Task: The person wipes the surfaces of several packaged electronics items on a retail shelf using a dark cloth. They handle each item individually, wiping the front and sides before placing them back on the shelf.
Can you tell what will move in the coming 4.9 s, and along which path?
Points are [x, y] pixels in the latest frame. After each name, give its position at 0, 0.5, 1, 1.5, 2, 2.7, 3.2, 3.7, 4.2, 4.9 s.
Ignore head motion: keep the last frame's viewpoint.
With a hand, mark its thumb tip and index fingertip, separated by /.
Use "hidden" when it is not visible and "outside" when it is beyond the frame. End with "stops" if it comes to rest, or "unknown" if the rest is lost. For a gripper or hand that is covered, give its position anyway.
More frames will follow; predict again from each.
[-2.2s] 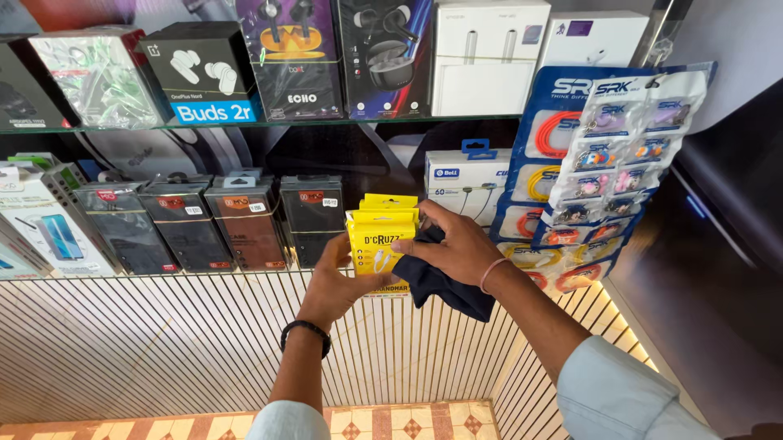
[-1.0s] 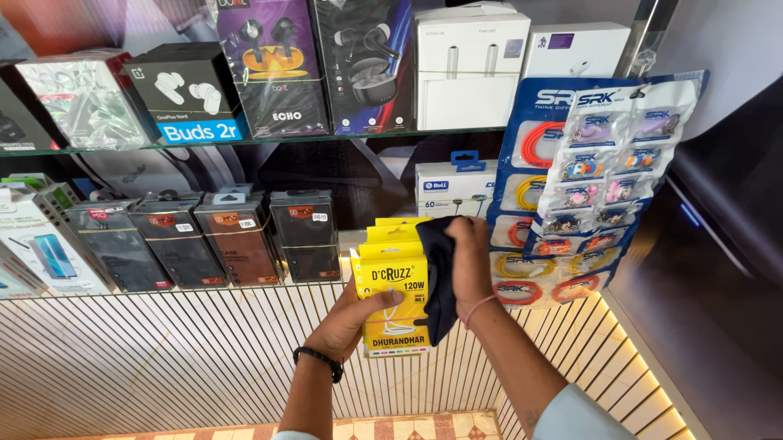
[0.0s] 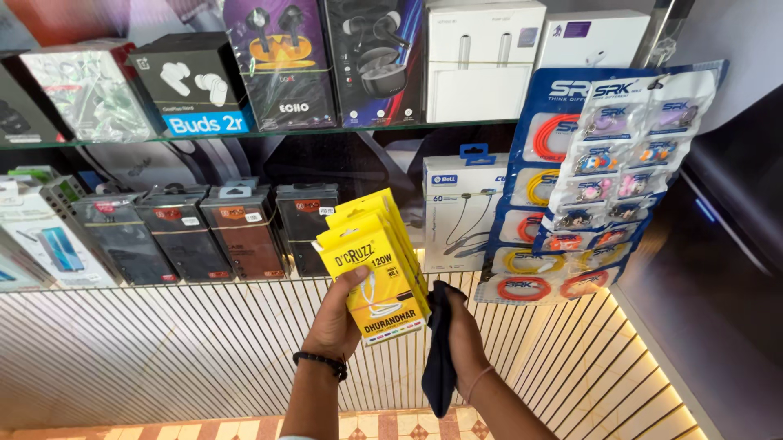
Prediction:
bundle of yellow D'Cruzz cable boxes: [374, 271] [399, 278] [428, 277] [402, 274] [423, 248] [358, 281] [359, 278] [372, 284] [396, 279] [387, 285]
dark navy cloth: [439, 348] [433, 356] [442, 346] [468, 345] [456, 306] [389, 271] [425, 274] [450, 337] [454, 348] [420, 303]
left hand: [363, 271]/[379, 258] [402, 276]/[396, 252] [424, 278]/[407, 252] [391, 270]/[400, 257] [409, 262]/[386, 244] [356, 297]/[372, 271] [340, 297]/[363, 269] [347, 300]/[372, 272] [361, 288]/[388, 271] [383, 273]/[404, 276]
right hand: [449, 286]/[422, 296] [452, 292]/[422, 287] [483, 295]/[437, 271] [472, 293]/[446, 299] [410, 303]/[470, 272] [393, 247]/[404, 222] [430, 239]/[434, 220] [443, 263]/[420, 279] [420, 294]/[409, 293] [432, 229]/[432, 245]

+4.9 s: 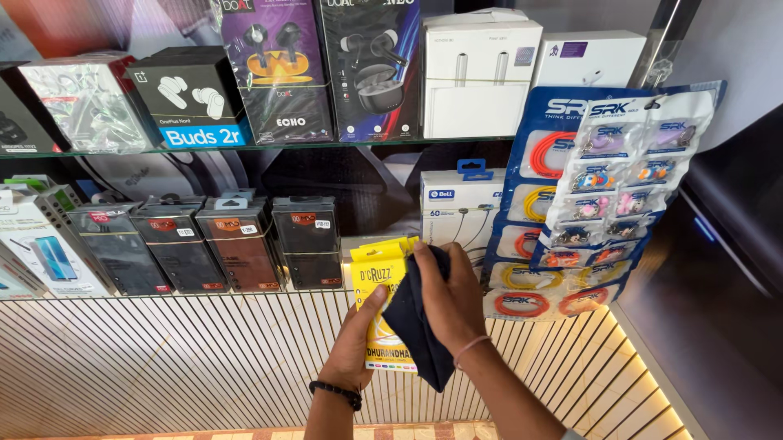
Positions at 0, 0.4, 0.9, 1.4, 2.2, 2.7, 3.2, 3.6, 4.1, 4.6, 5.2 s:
bundle of yellow D'Cruzz cable boxes: [383, 302] [384, 311] [365, 290] [360, 296] [377, 293] [400, 309] [373, 287] [383, 267] [383, 259] [390, 247] [382, 238]
dark navy cloth: [416, 320] [449, 312] [415, 363] [424, 382] [430, 320] [448, 373] [434, 304] [440, 300] [426, 291] [419, 287] [412, 279]
left hand: [379, 289]/[400, 292] [357, 297]/[385, 291] [345, 274]/[370, 272] [336, 286]/[365, 281] [403, 292]/[351, 293] [404, 335]/[381, 288] [391, 316]/[360, 281] [389, 315]/[359, 262] [391, 299]/[368, 247] [398, 282]/[379, 236] [393, 268]/[372, 234]
right hand: [428, 246]/[428, 261] [462, 244]/[448, 256] [416, 293]/[422, 311] [394, 344]/[419, 323] [387, 364]/[427, 294] [421, 333]/[413, 301] [391, 352]/[420, 278] [392, 326]/[422, 266] [383, 330]/[417, 259] [378, 307]/[415, 264] [376, 289]/[411, 248]

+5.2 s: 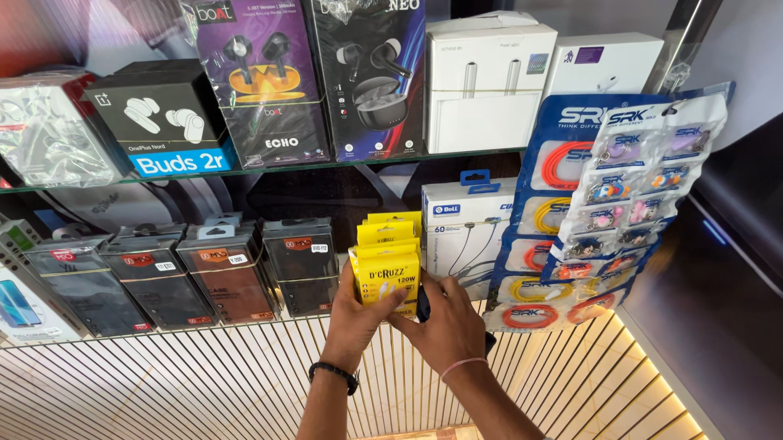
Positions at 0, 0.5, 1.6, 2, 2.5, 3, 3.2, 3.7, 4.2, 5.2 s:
dark navy cloth: [423, 306] [416, 306] [417, 332] [406, 322] [412, 333] [427, 340] [429, 340] [428, 339] [415, 330] [434, 335]
left hand: [402, 296]/[377, 258] [384, 313]/[350, 272] [374, 316]/[354, 279] [373, 314]/[356, 279] [372, 316]/[356, 281] [411, 304]/[352, 274] [411, 292]/[355, 268] [404, 294]/[358, 268] [402, 295]/[360, 271] [397, 319]/[352, 272]
right hand: [385, 319]/[419, 271] [392, 312]/[417, 277] [401, 314]/[420, 309] [387, 308]/[414, 284] [381, 304]/[398, 225] [385, 304]/[400, 229] [388, 301]/[401, 227] [392, 305]/[401, 226] [398, 301]/[407, 251] [408, 308]/[407, 240]

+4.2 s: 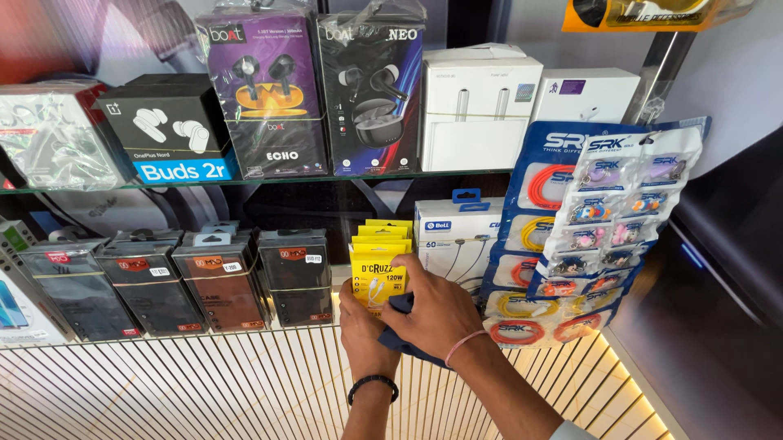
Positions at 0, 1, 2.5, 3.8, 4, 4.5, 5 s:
bundle of yellow D'Cruzz cable boxes: [380, 269] [380, 269] [380, 271] [364, 260] stops
dark navy cloth: [404, 336] [421, 342] [420, 340] [389, 336] [369, 336] [352, 302] [362, 340]
bundle of black phone case packs: [296, 277] [296, 277] [296, 277] [296, 277] [296, 277] [298, 274] [294, 309]
left hand: [392, 303]/[352, 278] [386, 327]/[344, 279] [370, 320]/[349, 291] [344, 342]/[320, 333] [314, 349]/[291, 342] [248, 358]/[229, 349] [247, 348]/[194, 318]
right hand: [387, 308]/[399, 260] [397, 315]/[399, 249] [400, 315]/[397, 249] [356, 298]/[372, 264] [317, 279]/[354, 217] [288, 268]/[309, 224] [285, 294]/[303, 259]

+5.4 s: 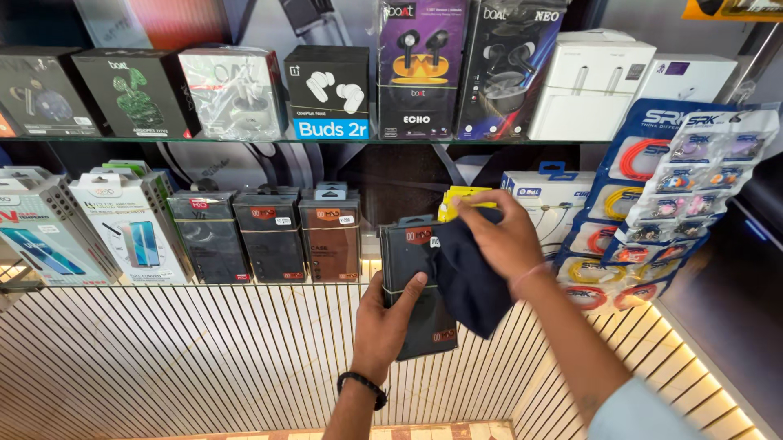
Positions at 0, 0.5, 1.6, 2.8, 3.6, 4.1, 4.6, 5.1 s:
dark navy cloth: [469, 275] [469, 289] [458, 310] [436, 289] [454, 318] [466, 377] [448, 375] [458, 318]
bundle of black phone case packs: [416, 288] [438, 322] [429, 325] [419, 317] [396, 313] [396, 315] [407, 326] [439, 356]
left hand: [424, 285]/[413, 280] [447, 317]/[426, 308] [411, 305]/[421, 308] [388, 288]/[426, 285] [358, 291]/[397, 284] [349, 297]/[405, 281] [398, 299]/[402, 314] [420, 320]/[441, 340]
right hand: [449, 213]/[461, 206] [461, 244]/[484, 248] [472, 264]/[463, 263] [430, 281]/[447, 269] [452, 291]/[467, 295] [448, 315]/[435, 343] [433, 343]/[441, 352] [444, 275]/[459, 281]

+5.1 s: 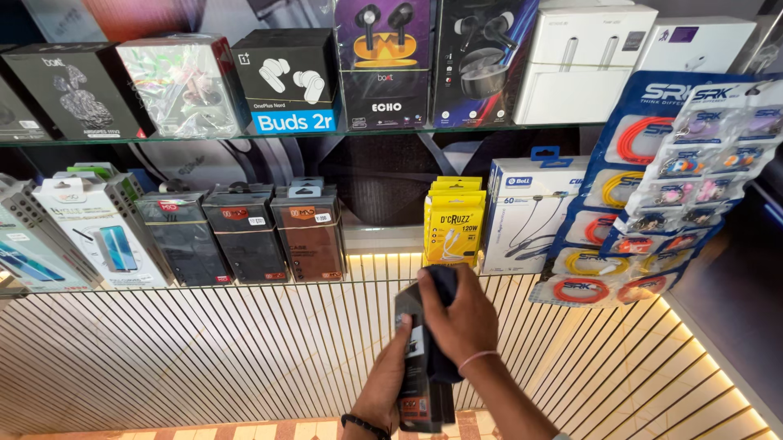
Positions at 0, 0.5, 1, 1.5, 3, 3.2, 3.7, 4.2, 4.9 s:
dark navy cloth: [440, 320] [478, 397] [469, 325] [453, 314] [414, 245] [413, 245] [415, 247] [421, 245] [413, 248]
bundle of black phone case packs: [423, 358] [427, 358] [430, 282] [408, 278] [380, 232] [374, 233] [367, 229] stops
left hand: [402, 321]/[427, 340] [415, 331]/[460, 353] [365, 297]/[401, 325] [371, 305]/[390, 311] [369, 279]/[366, 282] [370, 278]/[365, 284] [358, 272]/[358, 282] stops
right hand: [424, 274]/[444, 278] [458, 323]/[450, 350] [450, 268]/[444, 264] [418, 276]/[420, 268] [388, 231]/[409, 179] [386, 233]/[400, 180] [376, 223]/[405, 191] [384, 220]/[403, 186] [382, 221]/[396, 177]

